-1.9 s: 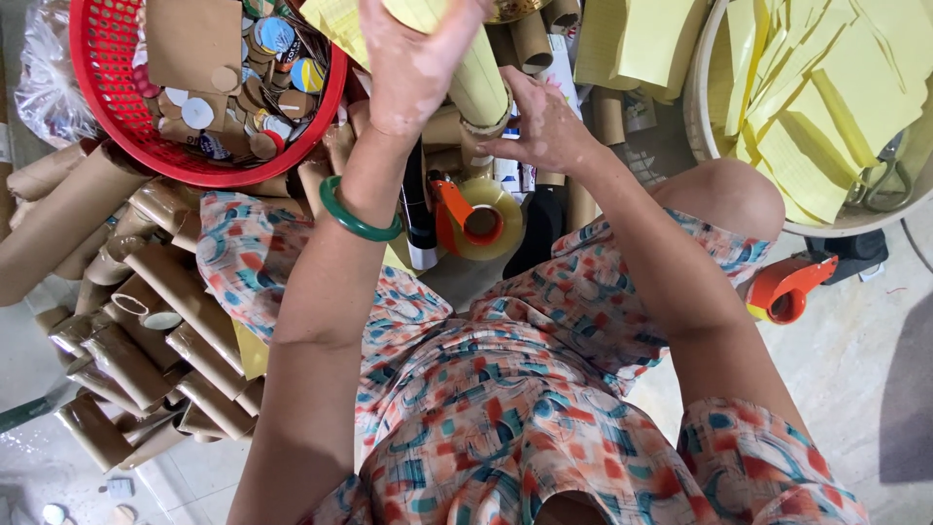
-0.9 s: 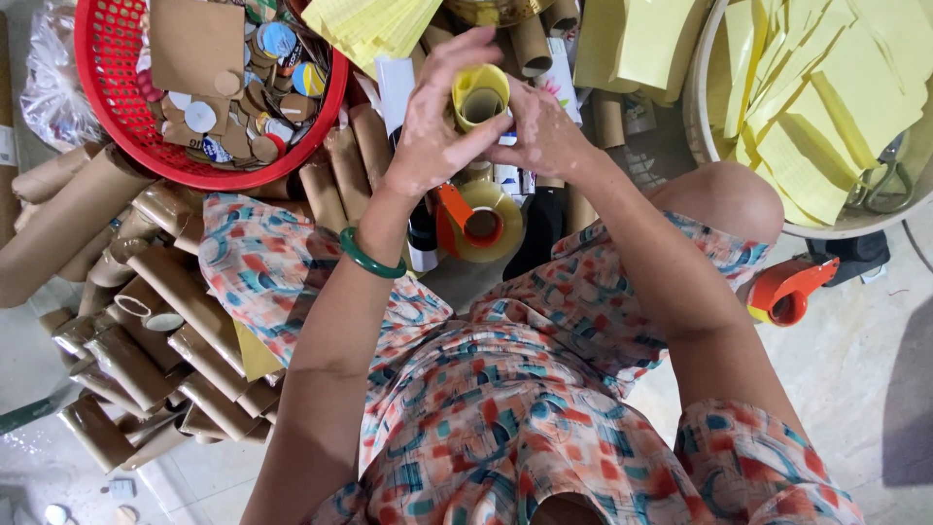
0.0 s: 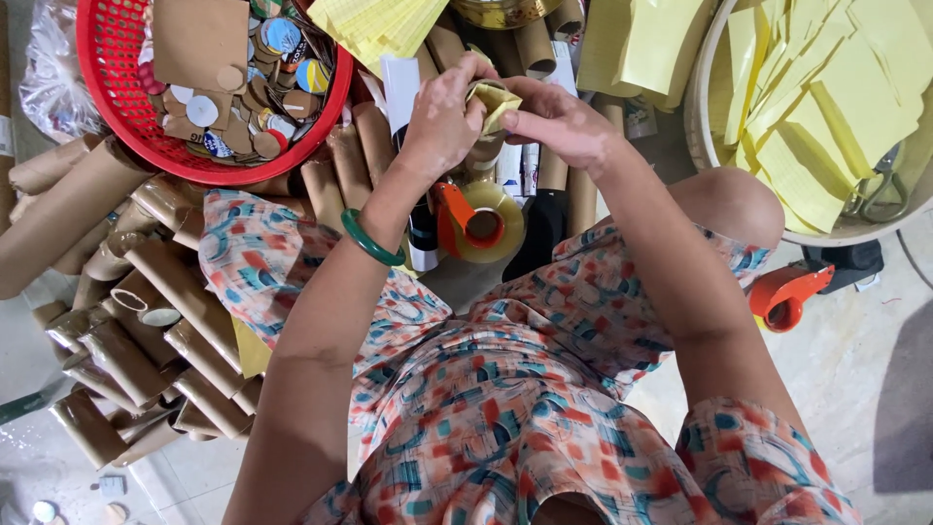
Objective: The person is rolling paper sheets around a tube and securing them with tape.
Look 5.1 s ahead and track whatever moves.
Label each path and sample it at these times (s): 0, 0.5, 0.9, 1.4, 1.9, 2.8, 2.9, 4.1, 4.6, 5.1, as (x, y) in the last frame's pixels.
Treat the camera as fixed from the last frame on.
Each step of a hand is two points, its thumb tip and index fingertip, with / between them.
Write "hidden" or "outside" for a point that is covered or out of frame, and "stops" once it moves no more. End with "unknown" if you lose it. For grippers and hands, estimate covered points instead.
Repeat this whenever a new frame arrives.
rolled yellow paper sheet: (494, 104) (499, 113) (490, 97) (429, 98) (347, 126) (322, 91) (352, 94) (468, 207) (495, 234) (495, 234)
long brown cardboard tube: (485, 146) (489, 147) (491, 135) (450, 132) (397, 141) (381, 107) (398, 117) (469, 231) (462, 221) (462, 221)
orange tape dispenser with clear tape roll: (477, 220) (477, 220) (477, 220) (477, 220) (487, 214) (529, 141) (543, 118) (591, 10) outside outside
left hand: (479, 97)/(486, 81) (495, 89)/(504, 81) (486, 77)/(499, 70) (413, 84)/(415, 68) (333, 106)/(347, 90) (307, 62)/(312, 58) (337, 68)/(339, 59) (463, 172)/(472, 178) (418, 90)/(427, 80) (314, 102)/(315, 93)
right hand: (505, 121)/(492, 85) (503, 108)/(499, 93) (505, 85)/(495, 77) (486, 135)/(480, 122) (449, 242)/(480, 181) (542, 140)/(544, 122) (567, 115)/(554, 99) outside outside outside

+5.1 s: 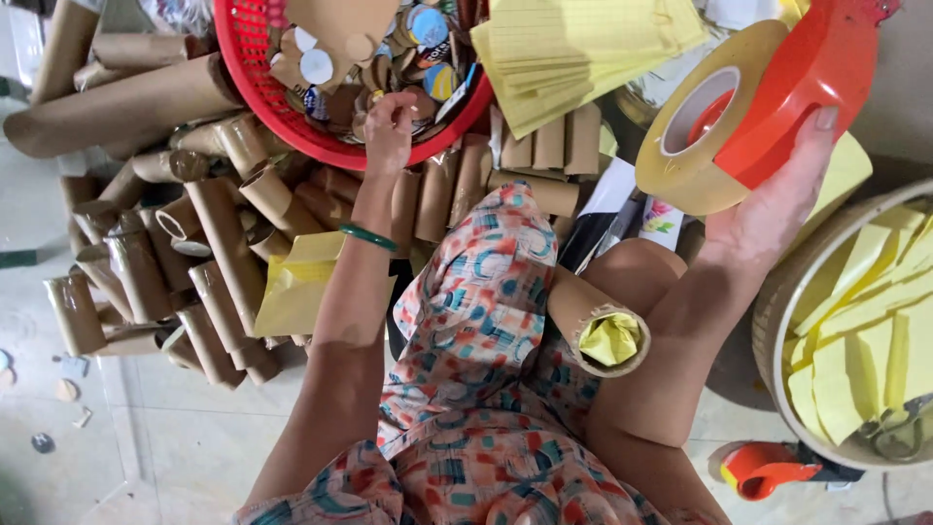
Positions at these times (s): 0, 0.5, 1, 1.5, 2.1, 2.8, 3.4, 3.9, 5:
orange tape dispenser with clear tape roll: (761, 105) (655, 83) (705, 103) (754, 255) (739, 333) (703, 371) (737, 338) (707, 370) (776, 364)
blue and yellow cardboard disc: (439, 82) (462, 78) (486, 75) (554, 287) (554, 300) (528, 325) stops
left hand: (408, 105)/(412, 97) (426, 120)/(428, 88) (468, 80)/(474, 69) (549, 258)/(556, 235) (544, 268)/(552, 245) (620, 228)/(625, 238) (627, 261)/(654, 248) (581, 298)/(593, 307) outside/(495, 463)
right hand: (832, 121)/(806, 77) (729, 96)/(709, 62) (754, 110)/(770, 61) (782, 298)/(817, 224) (778, 424)/(793, 322) (738, 476)/(744, 325) (803, 457)/(787, 321) (807, 483)/(770, 346) (704, 418)/(658, 470)

